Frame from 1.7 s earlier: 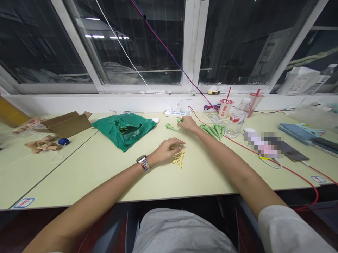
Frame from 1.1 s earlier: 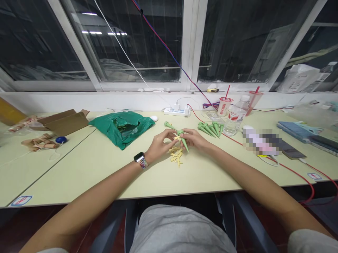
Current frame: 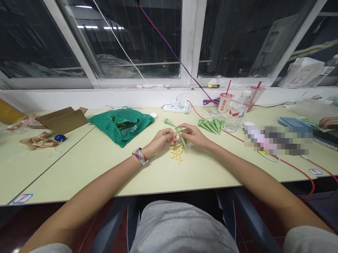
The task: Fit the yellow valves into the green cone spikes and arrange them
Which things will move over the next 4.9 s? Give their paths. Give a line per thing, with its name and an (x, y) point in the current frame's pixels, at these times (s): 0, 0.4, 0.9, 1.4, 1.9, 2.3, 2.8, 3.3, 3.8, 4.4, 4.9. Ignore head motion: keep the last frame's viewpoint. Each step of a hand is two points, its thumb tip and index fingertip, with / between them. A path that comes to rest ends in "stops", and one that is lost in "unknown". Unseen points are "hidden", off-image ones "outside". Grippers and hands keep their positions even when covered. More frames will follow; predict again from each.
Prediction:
green cone spike: (182, 138) (183, 134) (180, 142) (182, 143) (179, 143) (180, 140) (209, 118) (210, 119) hidden hidden hidden
green cone spike: (169, 122) (169, 122) (169, 122) (169, 122) (169, 122) (169, 122) (169, 122) (169, 122) (167, 121) (174, 131) (177, 134)
small yellow valve: (177, 137) (166, 131) (171, 133) (177, 135) (175, 142) hidden hidden hidden hidden hidden hidden
left hand: (179, 134)/(174, 138) (169, 130)/(166, 132) (174, 134)/(174, 134) (177, 136)/(176, 135) (173, 137)/(175, 136) (176, 141)/(176, 138) (175, 142)/(176, 138) (175, 141)/(177, 138) (169, 133)/(170, 132) (173, 130)/(170, 128) (176, 132)/(170, 134)
right hand: (178, 134)/(177, 131) (182, 138)/(182, 131) (180, 136)/(180, 137) (177, 137)/(178, 137) (177, 143)/(177, 143) (183, 142)/(180, 139) (210, 120)/(211, 115) (211, 120)/(212, 115) (169, 126)/(168, 120) (173, 127)/(173, 127) (172, 130)/(173, 126)

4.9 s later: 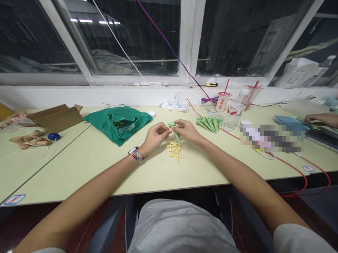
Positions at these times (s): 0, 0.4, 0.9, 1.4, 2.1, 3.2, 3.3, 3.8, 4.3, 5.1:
green cone spike: (175, 133) (176, 128) (187, 120) (216, 117) (213, 118) hidden hidden hidden hidden hidden
small yellow valve: (171, 131) (172, 129) (173, 132) (175, 142) hidden hidden hidden hidden hidden hidden
left hand: (174, 130)/(168, 133) (174, 130)/(170, 132) (176, 133)/(173, 134) (177, 139)/(176, 141) (184, 160)/(189, 146) (183, 150)/(185, 142) (182, 146)/(184, 140) (161, 132)/(162, 128) stops
right hand: (170, 129)/(171, 125) (174, 127)/(170, 124) (186, 119)/(184, 120) (215, 120)/(217, 114) (213, 120)/(214, 119) (184, 136)/(181, 136) (182, 137)/(179, 136) (188, 135)/(185, 132) (187, 135)/(184, 134) (182, 139)/(179, 137)

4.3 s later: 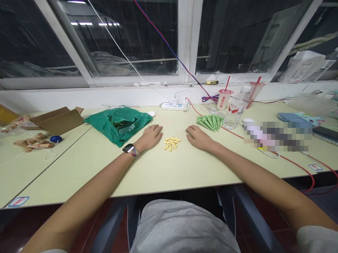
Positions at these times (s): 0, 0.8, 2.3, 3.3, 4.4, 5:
yellow valve piece: hidden hidden (173, 139) (174, 135) (134, 144) hidden
yellow valve piece: hidden (181, 137) (176, 140) (178, 136) (217, 137) (219, 137)
left hand: (162, 133)/(163, 128) (163, 131)/(164, 129) (174, 137)/(170, 143) (174, 136)/(173, 137) (131, 145)/(133, 145) (132, 148)/(133, 148)
right hand: (188, 135)/(185, 133) (183, 138)/(180, 137) (177, 142)/(177, 143) (179, 137)/(177, 138) (217, 138)/(217, 139) (221, 138)/(220, 139)

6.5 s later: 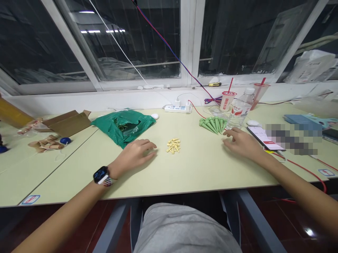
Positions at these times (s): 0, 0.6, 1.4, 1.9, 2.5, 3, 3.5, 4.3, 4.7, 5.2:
yellow valve piece: hidden hidden (179, 139) (180, 138) (179, 136) (180, 137) (162, 131) (131, 153) (130, 152) hidden
yellow valve piece: hidden hidden hidden (183, 138) (183, 136) (184, 136) (199, 143) (225, 147) (225, 145) (230, 144)
left hand: (155, 152)/(156, 150) (160, 147)/(162, 146) (182, 142)/(184, 137) (181, 138)/(180, 141) (178, 134)/(176, 145) (179, 135)/(176, 144) (160, 132)/(160, 132) (129, 153)/(129, 153) (130, 155)/(132, 154) (132, 154)/(133, 153)
right hand: (225, 140)/(224, 135) (208, 126)/(207, 131) (182, 135)/(184, 139) (181, 140)/(184, 140) (181, 139)/(182, 137) (181, 139)/(183, 136) (200, 144)/(198, 143) (230, 146)/(229, 148) (230, 146)/(229, 147) (233, 144)/(232, 145)

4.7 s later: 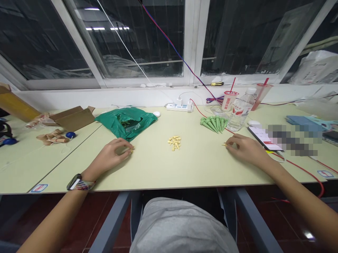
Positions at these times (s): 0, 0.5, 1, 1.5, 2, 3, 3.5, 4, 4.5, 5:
yellow valve piece: hidden hidden hidden hidden (176, 141) (175, 139) (175, 140) (167, 135) (135, 149) (134, 149)
yellow valve piece: hidden hidden hidden hidden (180, 141) (179, 141) (179, 142) (191, 138) (228, 139) hidden
left hand: (132, 151)/(133, 150) (134, 150)/(135, 149) (168, 144)/(169, 144) (167, 145)/(170, 145) (177, 144)/(177, 141) (176, 139)/(172, 148) (176, 141)/(173, 146) (164, 134)/(164, 140) (133, 149)/(134, 149) (136, 149)/(137, 145)
right hand: (230, 145)/(228, 146) (233, 143)/(232, 144) (200, 138)/(197, 139) (188, 137)/(186, 140) (181, 141)/(180, 142) (181, 145)/(180, 145) (181, 145)/(181, 145) (193, 139)/(192, 139) (228, 139)/(227, 140) (224, 140)/(221, 138)

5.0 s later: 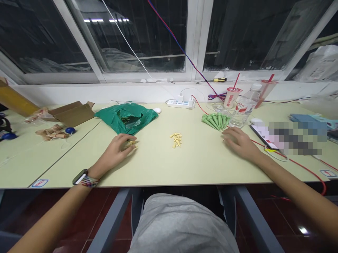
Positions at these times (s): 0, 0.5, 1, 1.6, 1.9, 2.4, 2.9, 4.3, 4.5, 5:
yellow valve piece: hidden hidden hidden (178, 134) (182, 133) (184, 138) (184, 137) (183, 134) (174, 127) (136, 142)
yellow valve piece: hidden hidden hidden hidden (184, 132) (186, 137) (187, 137) (187, 135) (198, 129) (228, 134)
left hand: (136, 145)/(137, 141) (142, 142)/(143, 142) (170, 140)/(173, 138) (177, 130)/(177, 129) (181, 133)/(181, 132) (185, 140)/(187, 139) (184, 137)/(184, 141) (181, 133)/(177, 140) (171, 128)/(170, 131) (134, 140)/(134, 141)
right hand: (226, 138)/(222, 135) (216, 135)/(225, 140) (225, 127)/(228, 135) (202, 117)/(201, 124) (185, 132)/(185, 136) (186, 137)/(187, 141) (188, 140)/(187, 141) (189, 137)/(188, 137) (200, 131)/(199, 131) (230, 135)/(229, 136)

